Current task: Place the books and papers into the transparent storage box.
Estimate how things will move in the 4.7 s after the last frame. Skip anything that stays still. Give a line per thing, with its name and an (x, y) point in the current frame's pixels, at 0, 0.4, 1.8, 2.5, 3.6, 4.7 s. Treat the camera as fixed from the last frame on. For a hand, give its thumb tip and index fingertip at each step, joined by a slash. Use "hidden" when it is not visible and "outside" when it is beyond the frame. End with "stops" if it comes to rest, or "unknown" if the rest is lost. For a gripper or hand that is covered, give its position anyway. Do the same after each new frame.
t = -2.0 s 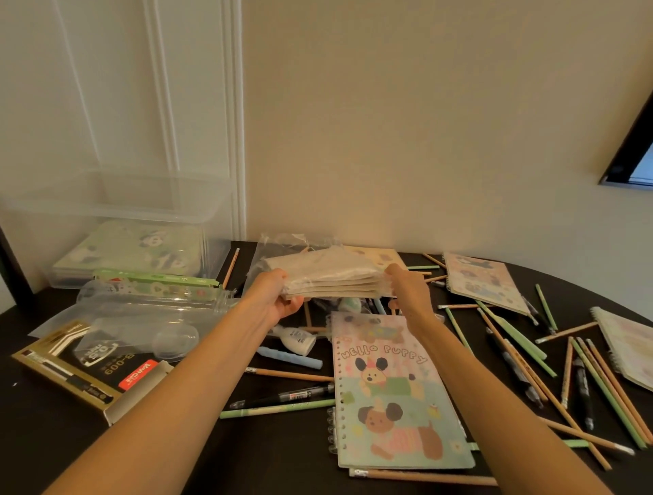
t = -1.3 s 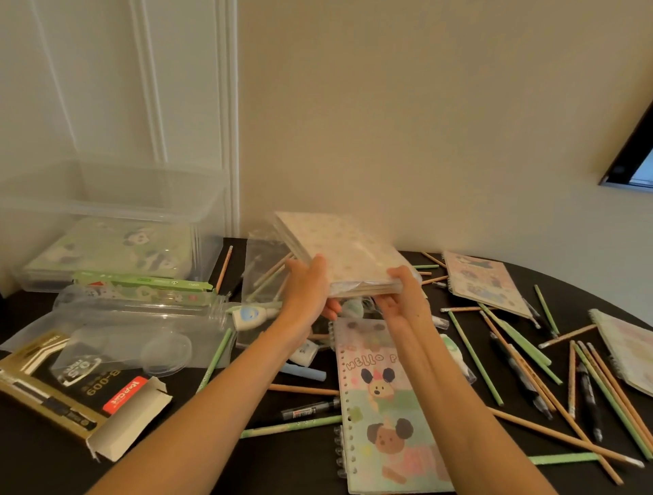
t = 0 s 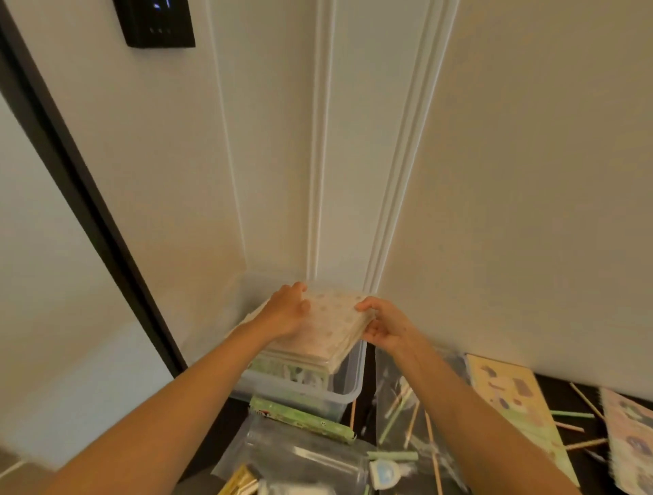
wrapped stack of cream patterned notebooks: (311, 327) (298, 341) (277, 355) (279, 347) (269, 353) (269, 353)
left hand: (304, 298)/(301, 287) (296, 315)/(295, 301) (306, 316)/(317, 306) (300, 305)/(312, 285) (436, 458)/(447, 423) outside
right hand: (350, 313)/(351, 306) (326, 315)/(325, 307) (316, 338)/(314, 332) (340, 322)/(336, 318) (501, 467)/(504, 445) outside

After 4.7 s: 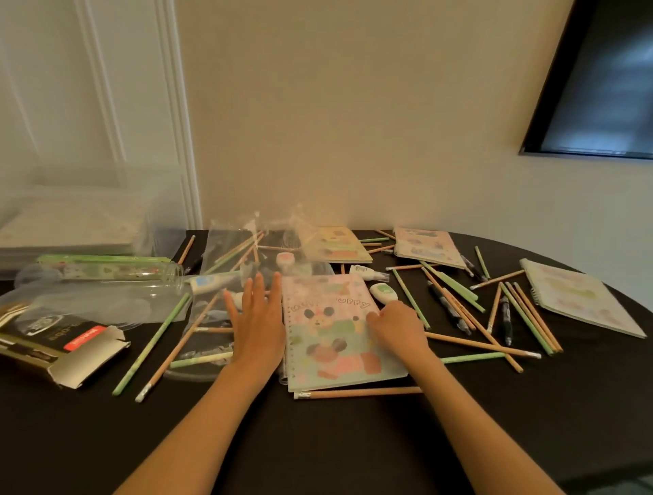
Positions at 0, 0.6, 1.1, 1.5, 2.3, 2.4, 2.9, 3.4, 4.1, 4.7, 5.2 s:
pink and green Hello Puppy notebook: (337, 330) (363, 302) (359, 268) (322, 271) (336, 324) (335, 317) (320, 292) (307, 277) (310, 249) (272, 248) (243, 250)
clear plastic bag: (250, 286) (249, 293) (240, 300) (240, 300) (251, 289) (253, 290) (263, 283) (318, 290) (340, 288) (307, 286) (280, 270)
left hand: (296, 307)/(270, 262) (268, 310)/(270, 260) (331, 272)/(309, 255) (253, 261)/(252, 235) (234, 297)/(237, 321) (238, 285)/(243, 302) (268, 280)/(267, 301) (309, 278)/(314, 275) (314, 294)/(327, 275) (244, 262)/(230, 263) (263, 277)/(258, 269)
right hand: (371, 312)/(376, 327) (385, 290)/(384, 285) (357, 293)/(365, 270) (376, 282)/(368, 268) (371, 313)/(367, 303) (374, 306)/(375, 292) (358, 291)/(371, 268) (330, 299)/(325, 278) (328, 270)/(319, 270) (290, 260)/(294, 245) (272, 263)/(274, 244)

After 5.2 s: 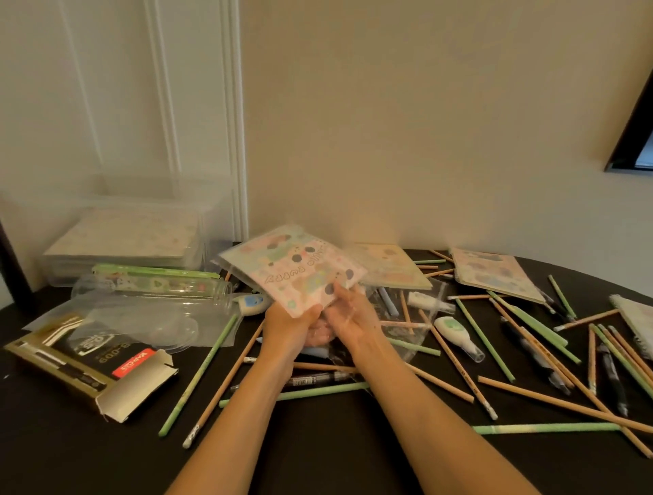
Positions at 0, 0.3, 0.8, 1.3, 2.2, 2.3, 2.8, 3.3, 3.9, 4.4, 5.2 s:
pink and green Hello Puppy notebook: (294, 267) (293, 261) (301, 270) (295, 298) (283, 297) stops
yellow Dachshund notebook: (386, 265) (386, 265) (386, 265) (386, 265) (386, 265) (390, 261) (393, 252) (389, 216) (378, 294) (445, 354) (369, 314)
clear plastic bag: (332, 291) (330, 286) (330, 308) (322, 321) (323, 355) (323, 355) (323, 355) (323, 355) (323, 355) (315, 329) (319, 305)
left hand: (319, 303)/(313, 293) (321, 298)/(311, 284) (309, 315)/(311, 296) (288, 336)/(281, 326) (357, 256)/(359, 261) (357, 260)/(353, 261) (355, 261)/(335, 242) (363, 214)/(345, 204) (311, 214)/(319, 233) (347, 357)/(346, 321) (325, 295)/(325, 301)
right hand: (327, 285)/(329, 263) (330, 269)/(332, 250) (346, 283)/(350, 265) (362, 340)/(358, 311) (432, 266)/(426, 267) (429, 267)/(430, 273) (426, 272)/(424, 269) (402, 277)/(402, 254) (459, 321)/(450, 296) (531, 364)/(518, 358) (406, 340)/(428, 318)

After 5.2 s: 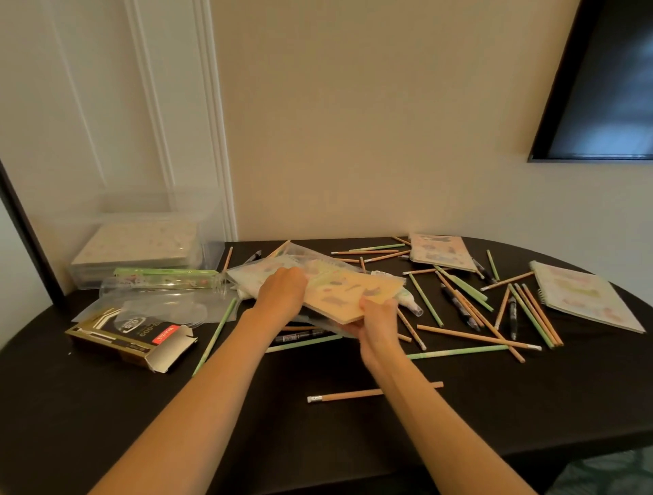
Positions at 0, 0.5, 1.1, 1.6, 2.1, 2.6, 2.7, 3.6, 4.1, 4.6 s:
yellow Dachshund notebook: (337, 289) (294, 283) (280, 278) (278, 278) (273, 283) stops
pink cartoon spiral notebook: (442, 251) (442, 251) (442, 251) (442, 251) (442, 251) (441, 248) (441, 249) (440, 226) (382, 245) (390, 274)
clear plastic bag: (301, 289) (312, 296) stops
left hand: (300, 276)/(301, 280) (322, 264)/(325, 247) (317, 268)/(322, 258) (315, 280)/(318, 285) (385, 242)/(388, 254) (415, 253)/(405, 253) (419, 253)/(408, 257) (420, 224)/(422, 220) (330, 220)/(338, 225) (310, 300)/(307, 286)
right hand: (358, 301)/(376, 286) (327, 308)/(325, 291) (305, 301)/(292, 312) (316, 310)/(314, 319) (438, 266)/(434, 267) (469, 258)/(469, 252) (463, 261)/(462, 258) (470, 242)/(475, 242) (439, 238)/(431, 240) (433, 276)/(427, 271)

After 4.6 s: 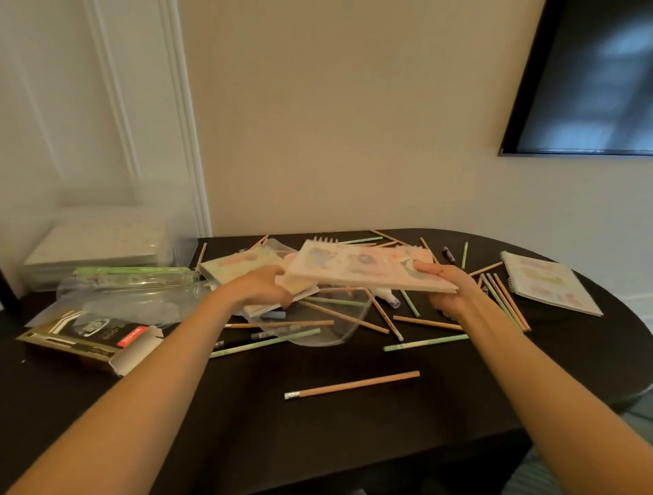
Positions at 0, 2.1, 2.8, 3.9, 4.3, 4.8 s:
pink cartoon spiral notebook: (367, 266) (257, 268) (245, 272) stops
white cartoon spiral notebook: (548, 283) (548, 283) (548, 283) (558, 269) (537, 251) (399, 241)
clear plastic bag: (289, 294) (287, 289) (272, 296) stops
left hand: (288, 295)/(285, 280) (295, 242)/(297, 239) (347, 237)/(339, 225) (545, 272)/(535, 262) (502, 237)/(508, 224) (351, 204)/(346, 199)
right hand: (410, 267)/(404, 263) (283, 275)/(277, 266) (373, 260)/(364, 263) (588, 300)/(593, 290) (565, 274)/(580, 280) (454, 254)/(446, 241)

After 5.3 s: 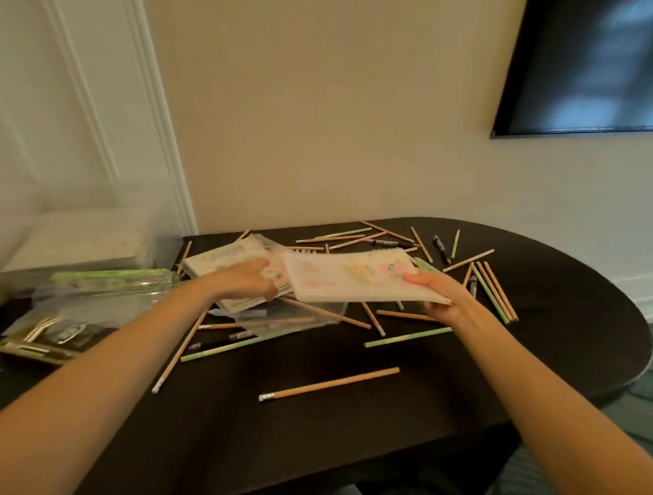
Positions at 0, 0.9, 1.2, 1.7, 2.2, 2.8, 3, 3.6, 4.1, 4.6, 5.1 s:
white cartoon spiral notebook: (362, 278) (320, 277) (288, 281) (266, 270) (239, 255) (228, 255) (227, 256) (238, 265) (238, 265) (243, 270) (245, 269)
clear plastic bag: (263, 286) (258, 268) (259, 273) (265, 273) (266, 271) (263, 281) (262, 283) (264, 283) (265, 281) (258, 269) (254, 270)
left hand: (274, 291)/(273, 263) (252, 288)/(252, 274) (258, 294)/(257, 285) (263, 256)/(262, 228) (285, 250)/(287, 235) (282, 238)/(287, 246) (281, 240)/(289, 248) (267, 294)/(275, 292) (252, 319)/(268, 303) (232, 291)/(235, 286) (212, 268)/(208, 285)
right hand: (399, 277)/(392, 269) (357, 279)/(366, 269) (305, 295)/(318, 278) (286, 291)/(296, 269) (269, 274)/(270, 258) (253, 266)/(233, 265) (256, 273)/(246, 291) (339, 244)/(327, 240) (326, 289)/(296, 273) (311, 257)/(309, 276) (302, 250)/(307, 266)

